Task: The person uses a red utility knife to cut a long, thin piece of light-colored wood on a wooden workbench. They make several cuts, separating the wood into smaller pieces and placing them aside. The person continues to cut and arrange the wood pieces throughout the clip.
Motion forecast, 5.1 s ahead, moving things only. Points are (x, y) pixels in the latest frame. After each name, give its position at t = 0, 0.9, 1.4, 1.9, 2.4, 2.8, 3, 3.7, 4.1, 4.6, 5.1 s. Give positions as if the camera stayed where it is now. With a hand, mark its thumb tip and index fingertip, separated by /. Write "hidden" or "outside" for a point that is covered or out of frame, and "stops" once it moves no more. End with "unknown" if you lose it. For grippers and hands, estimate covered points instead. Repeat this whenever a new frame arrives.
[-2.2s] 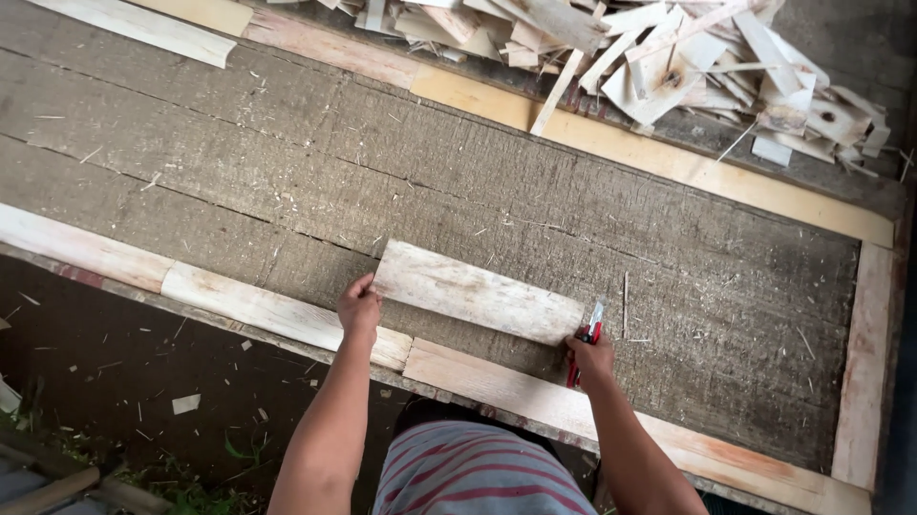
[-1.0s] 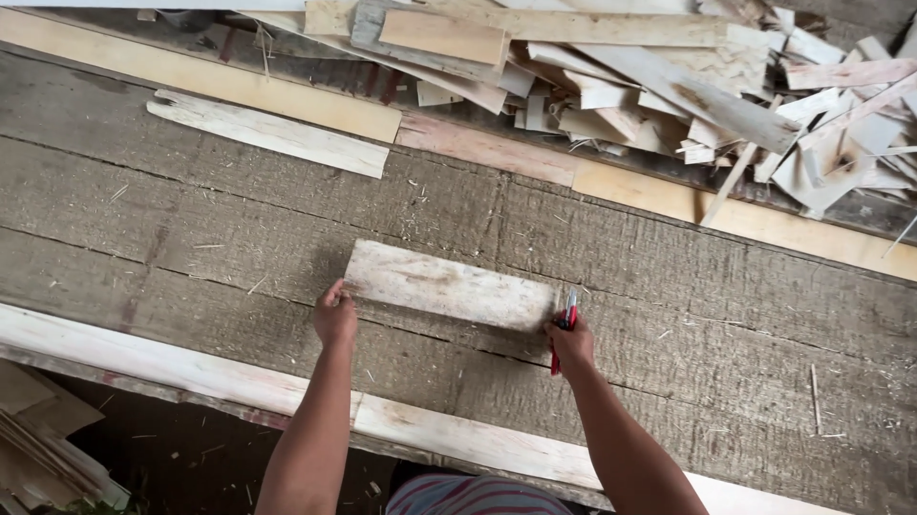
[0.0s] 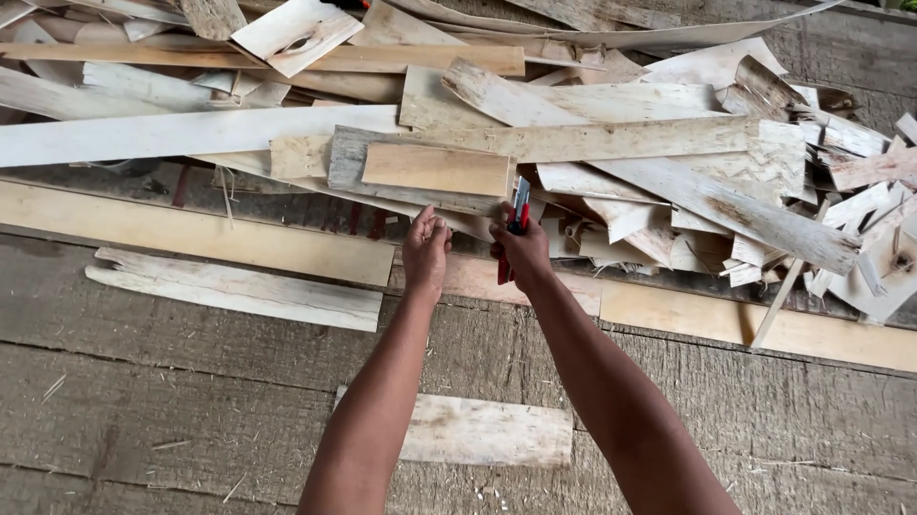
red utility knife: (514, 226) (580, 371) (606, 453) (687, 392) (811, 229) (806, 188) (829, 190) (843, 372) (757, 475) outside outside
short gray wood piece: (415, 183) (468, 329) (500, 415) stops
long wide pale wood sheet with a knot: (595, 120) (595, 120) (595, 120) (595, 120) (595, 120) (595, 120) (625, 127) (650, 207) (542, 297) (351, 446) outside
left hand: (442, 222)/(431, 207) (420, 346)/(357, 338) (418, 424)/(387, 408) (518, 331)/(508, 316) (701, 240)/(683, 212) (724, 238)/(693, 207) (725, 242)/(690, 213) (684, 276)/(659, 271) (615, 416)/(599, 397) outside outside
right hand: (492, 227)/(503, 209) (556, 375)/(570, 362) (582, 451)/(590, 437) (665, 378)/(671, 372) (791, 220)/(802, 209) (787, 185)/(798, 178) (804, 182)/(814, 177) (807, 368)/(832, 365) (725, 478)/(740, 472) outside outside

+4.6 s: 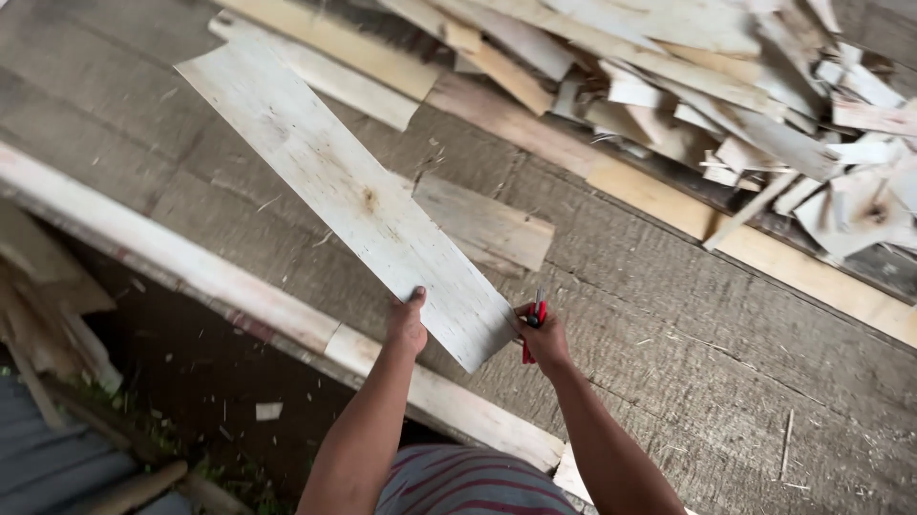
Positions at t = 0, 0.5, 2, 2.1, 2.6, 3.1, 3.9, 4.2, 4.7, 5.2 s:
red utility knife: (533, 320) (495, 311) (494, 321) (494, 322) (510, 314) (555, 263) (538, 260) (537, 275) (501, 305) (396, 287)
short pale mottled wood strip: (447, 240) (447, 240) (447, 240) (447, 240) (447, 240) (447, 240) (432, 213) (435, 214) (377, 240) (271, 220)
short gray wood piece: (481, 222) (481, 222) (481, 222) (481, 222) (481, 222) (481, 222) (473, 209) (474, 217) (433, 237) (331, 222)
long wide pale wood sheet with a knot: (358, 195) (317, 239) (315, 236) (314, 235) (313, 232) (321, 238) stops
left hand: (422, 286)/(414, 284) (378, 316)/(369, 317) (405, 324)/(397, 290) (412, 330)/(408, 295) (413, 309)/(410, 293) (457, 237)/(439, 226) (464, 231)/(443, 225) (448, 230)/(425, 237) (422, 258)/(419, 256) (325, 240)/(325, 240)
right hand: (512, 320)/(513, 311) (478, 318)/(484, 309) (478, 328)/(483, 316) (476, 328)/(483, 314) (493, 313)/(501, 305) (534, 255)/(545, 266) (512, 261)/(529, 267) (513, 270)/(526, 274) (475, 299)/(492, 303) (375, 275)/(394, 283)

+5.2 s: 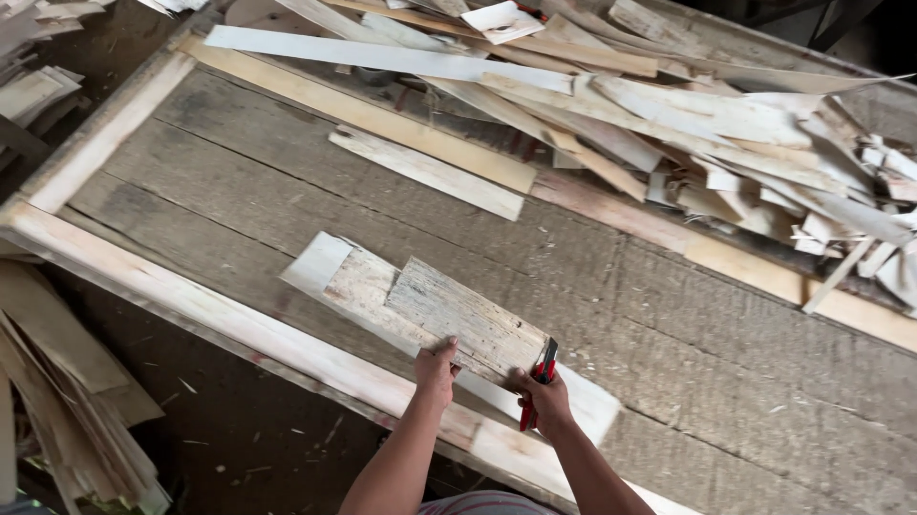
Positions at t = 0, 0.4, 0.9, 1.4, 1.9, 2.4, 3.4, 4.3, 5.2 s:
red utility knife: (540, 379) (420, 357) (340, 305) (277, 254) (261, 240) (273, 276) (353, 273) (261, 234) (281, 223)
short pale mottled wood strip: (413, 323) (291, 305) (214, 265) (161, 217) (149, 203) (150, 201) (150, 201) (150, 201) (158, 191)
short gray wood piece: (467, 320) (347, 299) (269, 256) (210, 210) (200, 193) (199, 196) (199, 196) (203, 195) (238, 163)
long wide pale wood sheet with a knot: (447, 358) (447, 358) (447, 358) (447, 358) (447, 358) (447, 358) (452, 268) (445, 264) (445, 264)
left hand: (458, 338)/(455, 338) (340, 318)/(336, 325) (265, 272)/(255, 290) (195, 223)/(195, 244) (184, 218)/(189, 233) (226, 222)/(232, 232) (295, 222)/(304, 224) (138, 184)/(139, 178) (184, 176)/(189, 159)
right hand: (517, 370)/(535, 376) (398, 353)/(415, 352) (318, 298)/(338, 302) (255, 250)/(272, 253) (242, 231)/(259, 233) (264, 259)/(275, 268) (342, 260)/(356, 264) (246, 232)/(258, 232) (269, 219)/(279, 220)

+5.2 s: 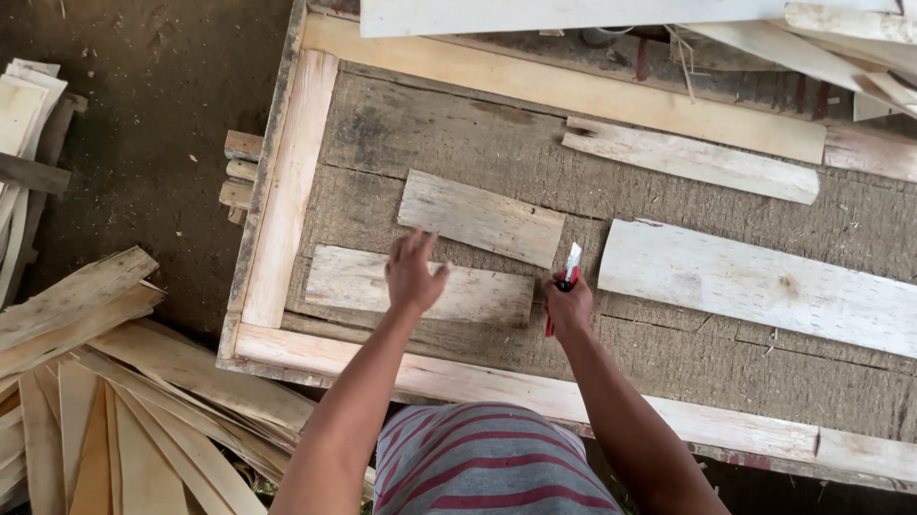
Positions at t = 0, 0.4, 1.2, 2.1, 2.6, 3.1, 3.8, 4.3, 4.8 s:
red utility knife: (565, 283) (542, 315) (529, 330) (544, 330) (539, 330) (538, 333) (528, 334) (528, 336) (572, 307)
short pale mottled wood strip: (420, 286) (410, 304) (401, 313) (412, 322) (410, 324) (412, 329) (400, 322) stops
left hand: (450, 262)/(436, 235) (454, 318)/(447, 284) (448, 336)/(440, 296) (467, 339)/(450, 299) (458, 351)/(443, 302) (457, 360)/(442, 305) (443, 356)/(433, 302) (444, 355)/(433, 301) (463, 303)/(445, 268)
right hand: (549, 281)/(556, 278) (521, 322)/(529, 317) (508, 337)/(518, 334) (525, 337)/(528, 335) (521, 340)/(526, 335) (524, 341)/(527, 336) (512, 346)/(517, 340) (510, 344)/(516, 337) (557, 310)/(562, 303)

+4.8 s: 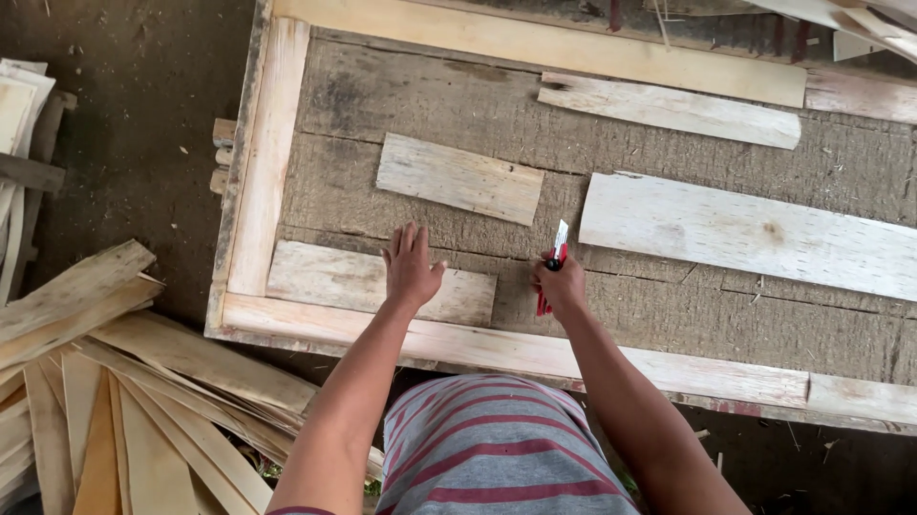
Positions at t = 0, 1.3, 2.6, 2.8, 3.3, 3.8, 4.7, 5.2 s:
red utility knife: (553, 262) (585, 252) (668, 332) (667, 333) (677, 335) (671, 332) (668, 329) (632, 321)
short gray wood piece: (460, 179) (490, 224) (576, 307) (575, 308) (566, 305) stops
left hand: (443, 261)/(424, 228) (396, 207)/(406, 234) (500, 276)/(504, 295) (502, 276)/(505, 295) (487, 268)/(496, 284) (491, 264)/(496, 277) (493, 295)/(495, 274) (487, 300)/(487, 272)
right hand: (537, 264)/(543, 259) (565, 254)/(573, 247) (647, 332)/(651, 332) (648, 331)/(651, 338) (657, 333)/(657, 333) (648, 333)/(651, 331) (643, 333)/(648, 330) (613, 327)/(629, 318)

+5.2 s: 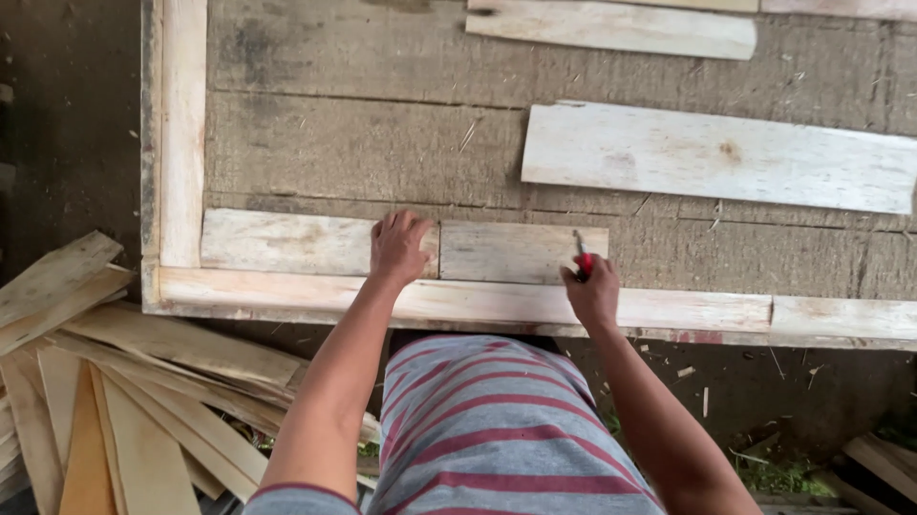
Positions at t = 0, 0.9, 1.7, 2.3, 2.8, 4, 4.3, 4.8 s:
red utility knife: (583, 262) (475, 265) (534, 275) (597, 295) (598, 292) (660, 247) (694, 217) (721, 171)
long wide pale wood sheet with a knot: (722, 156) (722, 156) (722, 156) (722, 156) (722, 156) (722, 156) (722, 156) (740, 114)
left hand: (431, 254)/(429, 225) (424, 240)/(433, 219) (425, 242)/(436, 224) (422, 241)/(434, 222) (422, 241)/(433, 221) (501, 202)/(496, 182) (572, 194)/(554, 174) (578, 160)/(562, 159)
right hand: (564, 270)/(580, 258) (465, 278)/(476, 261) (513, 271)/(529, 271) (581, 290)/(599, 287) (583, 287)/(599, 285) (646, 233)/(657, 231) (680, 206)/(688, 200) (707, 162)/(711, 157)

